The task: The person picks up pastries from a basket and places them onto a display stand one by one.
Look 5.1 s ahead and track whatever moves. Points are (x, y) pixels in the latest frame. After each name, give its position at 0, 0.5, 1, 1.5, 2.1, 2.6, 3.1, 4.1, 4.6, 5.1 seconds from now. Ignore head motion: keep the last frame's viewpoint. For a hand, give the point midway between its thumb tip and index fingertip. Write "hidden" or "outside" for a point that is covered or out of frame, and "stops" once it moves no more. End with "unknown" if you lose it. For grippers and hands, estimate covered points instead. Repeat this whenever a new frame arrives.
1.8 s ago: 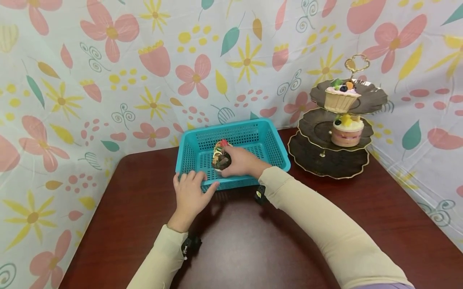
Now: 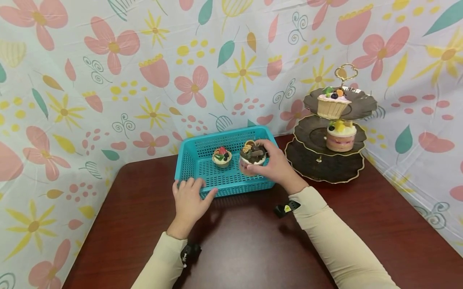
chocolate-topped pink layered cake: (252, 157) (264, 153) (272, 153) (279, 151) (291, 141) (302, 136) (309, 134) (322, 135) (325, 136) (329, 136)
right hand: (258, 155) (269, 150) (278, 148) (286, 145) (297, 136) (308, 131) (315, 128) (326, 129) (333, 127) (339, 129)

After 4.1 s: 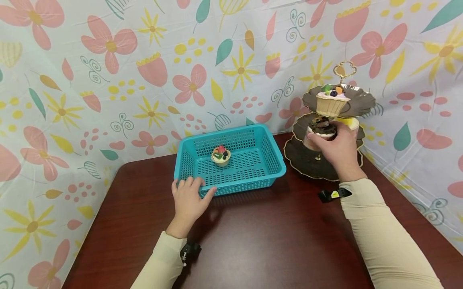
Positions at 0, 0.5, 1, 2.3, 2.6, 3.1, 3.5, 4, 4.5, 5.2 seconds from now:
right hand: (325, 127) (332, 125) (337, 126) (333, 137) (332, 141) (322, 147) (298, 143) (265, 137) (239, 127) (231, 132)

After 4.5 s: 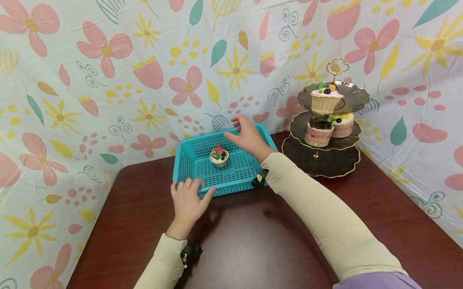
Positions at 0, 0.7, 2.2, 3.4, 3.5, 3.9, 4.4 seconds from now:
small strawberry fruit tart: (219, 157) (219, 157) (219, 157) (229, 134) (232, 134) (251, 143) (275, 153)
right hand: (236, 127) (228, 133) (227, 158) (236, 137) (240, 138) (259, 145) (281, 156)

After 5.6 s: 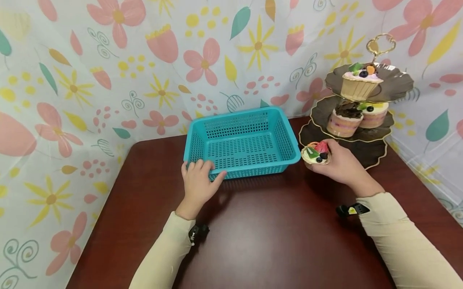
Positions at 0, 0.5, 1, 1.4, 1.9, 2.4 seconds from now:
small strawberry fruit tart: (316, 154) (329, 151) (337, 149) (339, 149) (341, 148) (337, 149)
right hand: (322, 156) (335, 149) (345, 149) (348, 148) (350, 151) unknown

